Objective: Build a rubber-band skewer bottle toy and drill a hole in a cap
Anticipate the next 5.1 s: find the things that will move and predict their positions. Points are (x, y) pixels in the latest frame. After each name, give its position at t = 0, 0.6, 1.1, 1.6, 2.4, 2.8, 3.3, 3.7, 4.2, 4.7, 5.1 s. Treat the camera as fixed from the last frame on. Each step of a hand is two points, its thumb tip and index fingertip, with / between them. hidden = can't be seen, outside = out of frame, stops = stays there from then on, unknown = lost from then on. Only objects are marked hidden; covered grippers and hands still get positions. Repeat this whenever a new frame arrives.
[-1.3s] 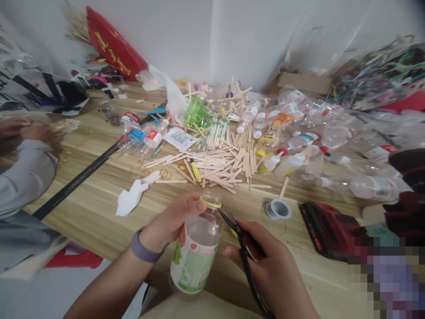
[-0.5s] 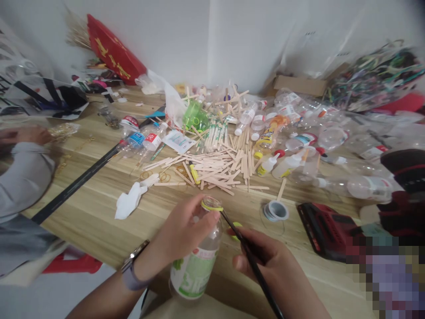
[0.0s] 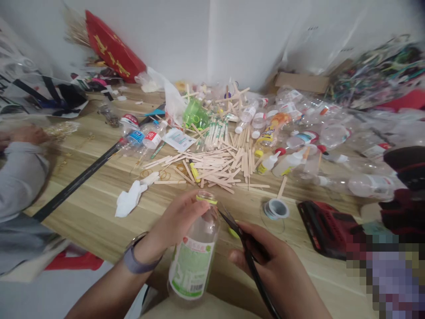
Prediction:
clear plastic bottle with guava label: (194, 251) (197, 261) (199, 242) (205, 248) (197, 269) (197, 272) (199, 248) (202, 250) (204, 258) (204, 260) (204, 264)
black scissors: (247, 251) (252, 253) (247, 246) (239, 250) (252, 256) (260, 259) (253, 254) (252, 256) (256, 260) (258, 262) (260, 263)
yellow-green plastic ring: (207, 198) (213, 206) (212, 196) (207, 201) (211, 210) (213, 212) (210, 199) (212, 208) (214, 213) stops
left hand: (210, 201)/(214, 208) (216, 209)/(219, 219) (220, 202)/(217, 200) (210, 201)/(213, 198) (215, 211)/(218, 212) (220, 219)/(221, 219) (210, 200)/(217, 196) (205, 201)/(213, 195) (218, 218)/(222, 205) (226, 226)/(220, 203) (226, 228)/(222, 207)
right hand: (228, 249)/(227, 229) (229, 260)/(225, 239) (228, 243)/(226, 226) (219, 241)/(220, 225) (231, 256)/(226, 239) (236, 263)/(227, 246) (232, 249)/(231, 231) (232, 249)/(233, 230) (237, 253)/(237, 234) (237, 259)/(235, 236) (242, 270)/(234, 255)

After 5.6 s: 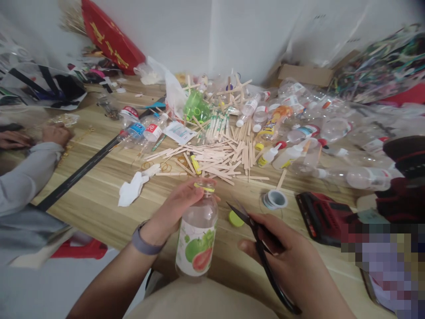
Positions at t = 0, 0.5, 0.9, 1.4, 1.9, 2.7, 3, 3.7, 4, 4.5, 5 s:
clear plastic bottle with guava label: (198, 231) (207, 237) (207, 243) (208, 234) (209, 239) (218, 246) (207, 238) (213, 245) (214, 250) (218, 258) (206, 225)
black scissors: (259, 243) (250, 235) (254, 241) (263, 234) (255, 242) (280, 238) (264, 235) (263, 241) (266, 244) (269, 241) (285, 239)
yellow-green plastic ring: (205, 187) (216, 195) (215, 199) (213, 192) (219, 198) (230, 211) (213, 188) (222, 193) (224, 198) (234, 209) (219, 191)
left hand: (207, 188)/(214, 183) (213, 191)/(218, 184) (230, 212)/(225, 193) (219, 199)/(222, 186) (232, 217)/(225, 188) (240, 223)/(232, 200) (220, 195)/(220, 184) (217, 195)/(227, 183) (240, 215)/(230, 188) (245, 223)/(231, 190) (230, 208)/(222, 174)
right hand: (239, 236)/(239, 218) (234, 229)/(235, 214) (236, 238)/(233, 222) (249, 232)/(252, 213) (238, 241)/(240, 216) (257, 228)/(254, 222) (246, 232)/(250, 213) (244, 242)/(243, 220) (247, 247)/(246, 219) (247, 231)/(241, 227) (287, 245)/(284, 227)

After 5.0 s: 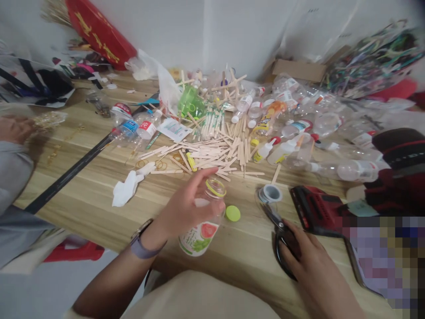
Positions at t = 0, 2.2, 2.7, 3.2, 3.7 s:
clear plastic bottle with guava label: (203, 222) (184, 278) (187, 282) (190, 242) (195, 233)
black scissors: (280, 232) (292, 239) stops
yellow-green plastic ring: (215, 188) (236, 276) (234, 278) (229, 214) (227, 204)
left hand: (226, 204)/(218, 170) (223, 309)/(223, 279) (220, 313)/(228, 271) (233, 236)/(229, 218) (233, 211)/(222, 208)
right hand: (282, 238)/(279, 221) (238, 292)/(227, 279) unknown

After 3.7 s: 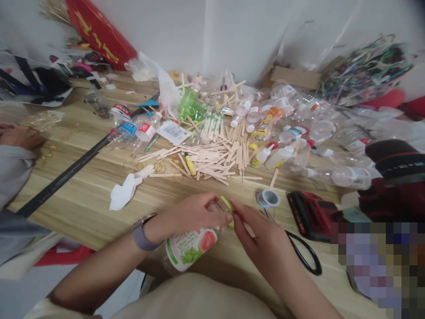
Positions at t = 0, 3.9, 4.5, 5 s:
clear plastic bottle with guava label: (195, 239) (111, 157) (104, 155) (107, 158)
yellow-green plastic ring: (226, 210) (239, 195) stops
left hand: (233, 217)/(221, 213) (149, 168)/(147, 160) stops
right hand: (239, 215)/(228, 203) (230, 217)/(228, 206) (231, 221)/(228, 210) (230, 222)/(226, 210)

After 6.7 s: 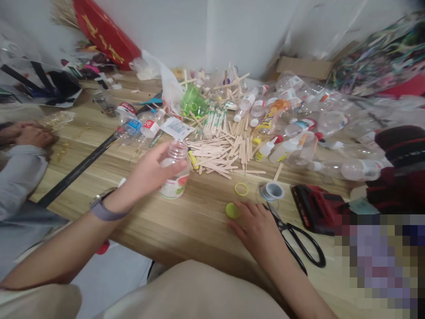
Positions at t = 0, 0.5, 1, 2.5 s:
clear plastic bottle with guava label: (175, 171) (200, 175) stops
black scissors: (294, 236) (294, 236) (294, 236) (269, 245)
yellow-green bottle cap: (232, 211) (235, 208) (238, 218) (224, 225)
left hand: (188, 161)/(185, 148) (211, 185)/(204, 159) (203, 212)/(210, 193) (267, 269)/(269, 247)
right hand: (232, 218)/(232, 205) (238, 208)/(231, 199) (243, 210)/(233, 206) (282, 247)/(274, 229)

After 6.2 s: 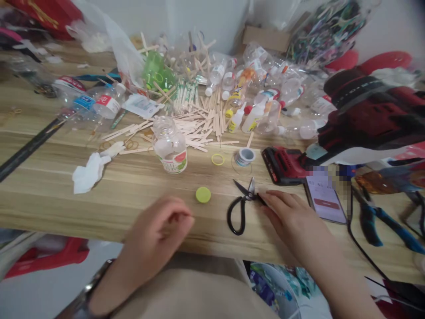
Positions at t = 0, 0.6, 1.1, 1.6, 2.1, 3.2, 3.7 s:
clear plastic bottle with guava label: (171, 146) (171, 146) (170, 145) (188, 118) (190, 121) stops
black scissors: (247, 200) (270, 208) (278, 193) (239, 182) (216, 176) (211, 185) hidden
yellow-green bottle cap: (203, 195) (208, 194) (208, 190) stops
right hand: (267, 204)/(259, 194) (269, 197)/(256, 184) (253, 189)/(257, 211) unknown

